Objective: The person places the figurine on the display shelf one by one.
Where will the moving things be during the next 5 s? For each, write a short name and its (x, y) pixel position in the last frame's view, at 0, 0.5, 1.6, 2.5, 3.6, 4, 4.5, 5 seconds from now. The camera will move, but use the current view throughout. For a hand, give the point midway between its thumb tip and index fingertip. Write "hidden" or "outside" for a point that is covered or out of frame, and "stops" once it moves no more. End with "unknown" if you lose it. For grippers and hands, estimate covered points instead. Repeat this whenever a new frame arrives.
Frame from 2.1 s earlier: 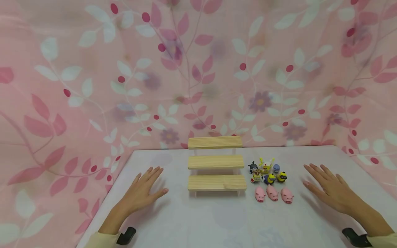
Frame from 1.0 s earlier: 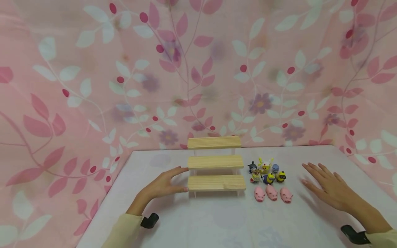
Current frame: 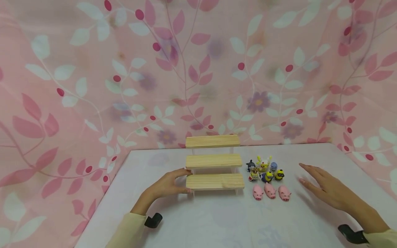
pink pig figurine: (284, 193) (284, 193) (284, 192) (287, 189) (257, 181) (246, 179) (230, 180) (216, 179)
right hand: (300, 174) (292, 184) (282, 196) (286, 192) (256, 183) (244, 183) (228, 183) (214, 182)

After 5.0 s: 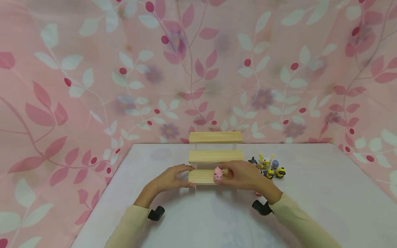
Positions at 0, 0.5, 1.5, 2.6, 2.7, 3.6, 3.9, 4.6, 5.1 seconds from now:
pink pig figurine: (218, 174) (207, 175) (199, 174) stops
right hand: (216, 177) (205, 178) (197, 178) (202, 179) (205, 180) (233, 185) (242, 189) (262, 190) (267, 189)

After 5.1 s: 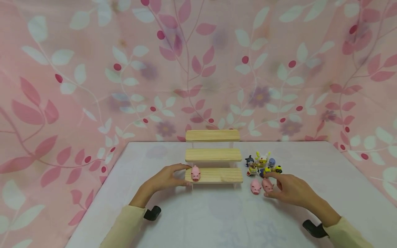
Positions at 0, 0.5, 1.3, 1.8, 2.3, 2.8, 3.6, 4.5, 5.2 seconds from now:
pink pig figurine: (267, 185) (268, 185) (268, 186) (268, 184) (262, 182) (252, 177) (230, 170) (214, 172) (213, 173)
right hand: (264, 187) (266, 188) (266, 189) (266, 187) (261, 185) (251, 180) (228, 172) (212, 175) (211, 174)

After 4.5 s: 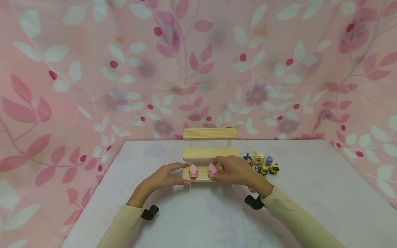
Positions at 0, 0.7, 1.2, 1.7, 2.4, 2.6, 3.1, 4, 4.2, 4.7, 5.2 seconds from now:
right hand: (211, 173) (209, 173) (211, 173) (219, 174) (235, 181) (238, 183) (246, 185) (251, 186) stops

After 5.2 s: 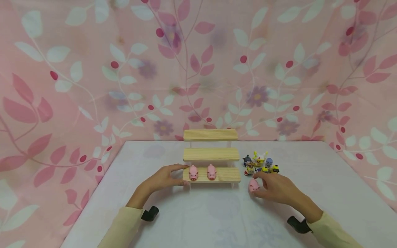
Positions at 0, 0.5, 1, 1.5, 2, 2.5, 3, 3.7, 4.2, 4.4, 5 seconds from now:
pink pig figurine: (254, 186) (250, 181) (242, 176) (233, 173) (230, 173) stops
right hand: (252, 187) (248, 184) (240, 179) (231, 175) (228, 175) (228, 175) (236, 175) (246, 174) (248, 170) stops

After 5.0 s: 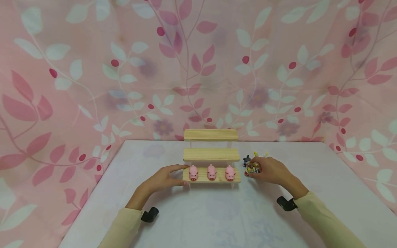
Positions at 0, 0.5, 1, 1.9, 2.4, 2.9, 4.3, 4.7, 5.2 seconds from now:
white and yellow duck figurine: (251, 169) (250, 169) (251, 169) (251, 163) (241, 160) (224, 152) (192, 149) stops
right hand: (249, 171) (250, 170) (250, 170) (251, 164) (241, 162) (223, 153) (189, 147) stops

